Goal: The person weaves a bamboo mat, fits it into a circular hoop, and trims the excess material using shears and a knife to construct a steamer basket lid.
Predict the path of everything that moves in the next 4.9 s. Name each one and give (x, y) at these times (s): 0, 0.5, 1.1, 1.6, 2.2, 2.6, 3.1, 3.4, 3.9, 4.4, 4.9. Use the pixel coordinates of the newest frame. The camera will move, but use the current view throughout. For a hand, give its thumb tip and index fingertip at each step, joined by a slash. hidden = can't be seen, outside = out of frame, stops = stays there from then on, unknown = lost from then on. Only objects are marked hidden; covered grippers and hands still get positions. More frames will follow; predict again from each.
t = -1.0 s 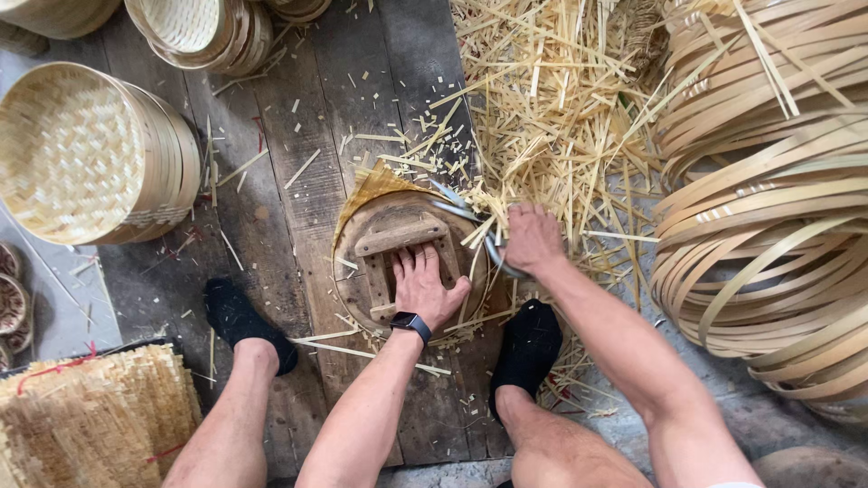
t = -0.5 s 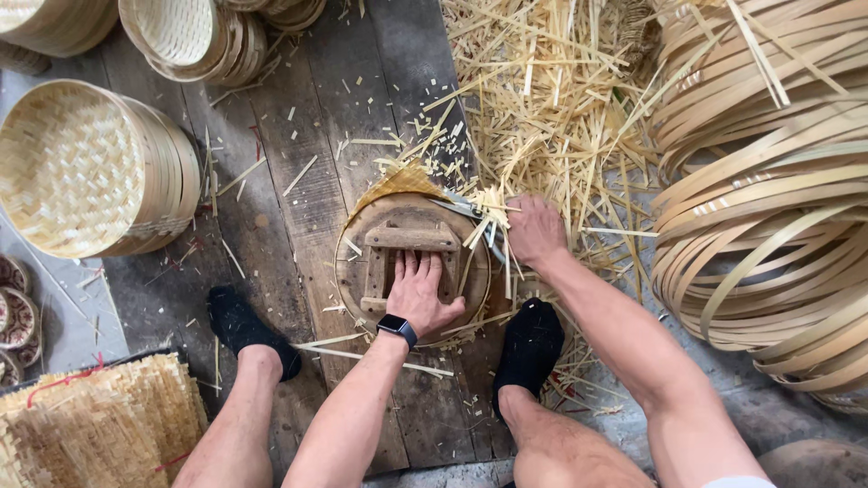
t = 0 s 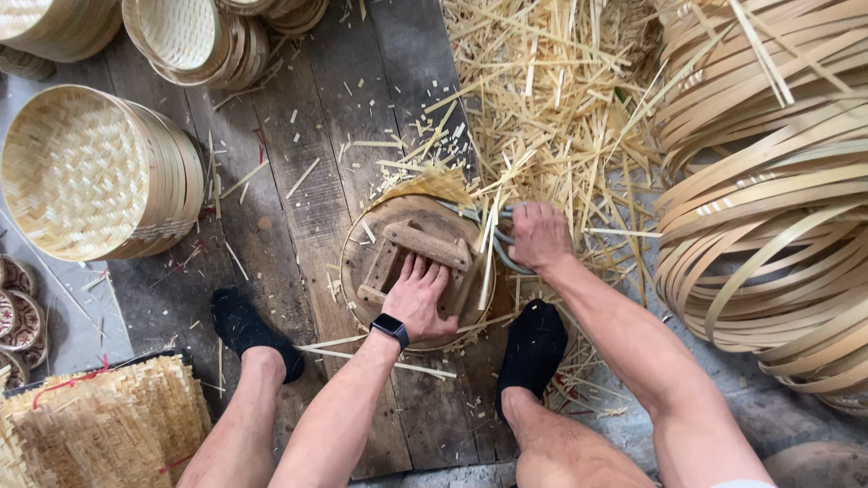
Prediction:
large metal shears: (494, 225) (504, 220) (500, 235) (494, 223) (615, 277) (595, 93) (576, 211) stops
bunch of bamboo trimmings: (545, 169) (545, 169) (545, 169) (545, 169) (545, 169) (549, 39) (575, 43) stops
left hand: (450, 320)/(441, 263) (470, 260)/(397, 227) (467, 290)/(418, 230) (468, 300)/(429, 233) (475, 299)/(434, 233) (472, 299)/(432, 232) (445, 206)/(434, 189) (470, 202)/(457, 201) (477, 207)/(461, 202) (374, 232)/(371, 231) (363, 290)/(364, 291)
right hand: (519, 226)/(526, 224) (518, 229)/(529, 228) (535, 239)/(545, 242) (536, 218)/(535, 223) (624, 291)/(645, 275) (594, 107)/(627, 111) (540, 263)/(553, 236) (500, 258)/(508, 251) (501, 257)/(506, 259) (504, 279)/(513, 278) (504, 280)/(512, 270)

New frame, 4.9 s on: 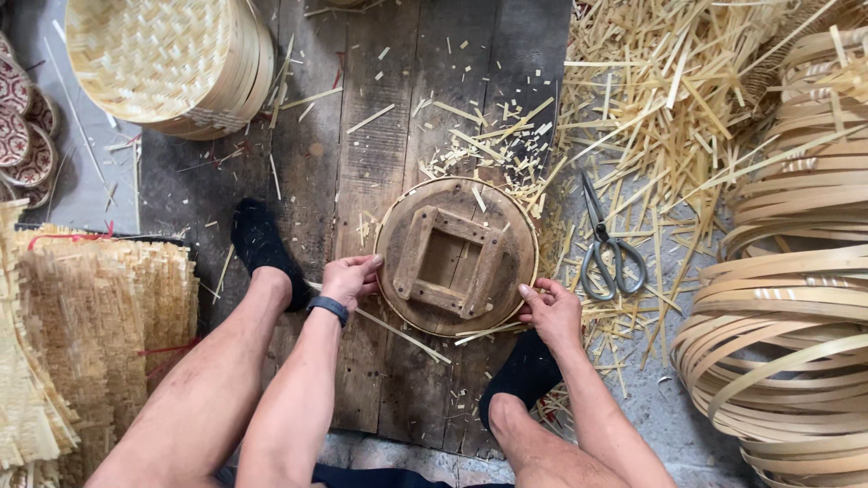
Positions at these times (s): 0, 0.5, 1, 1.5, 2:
round wooden mold with square handle: (454, 258) (465, 244) (473, 263) (656, 487) (573, 374)
woven bamboo lid with hoop rim: (456, 258) (466, 240) (471, 254) (529, 278) (392, 217)
left hand: (377, 256)/(377, 258) (428, 302)/(422, 301) (409, 288)/(400, 281) (454, 302)/(442, 258) (277, 213)/(305, 208)
right hand: (522, 288)/(530, 281) (535, 277)/(538, 276) (533, 276)/(551, 262) (570, 252)/(529, 228) (603, 289)/(541, 260)

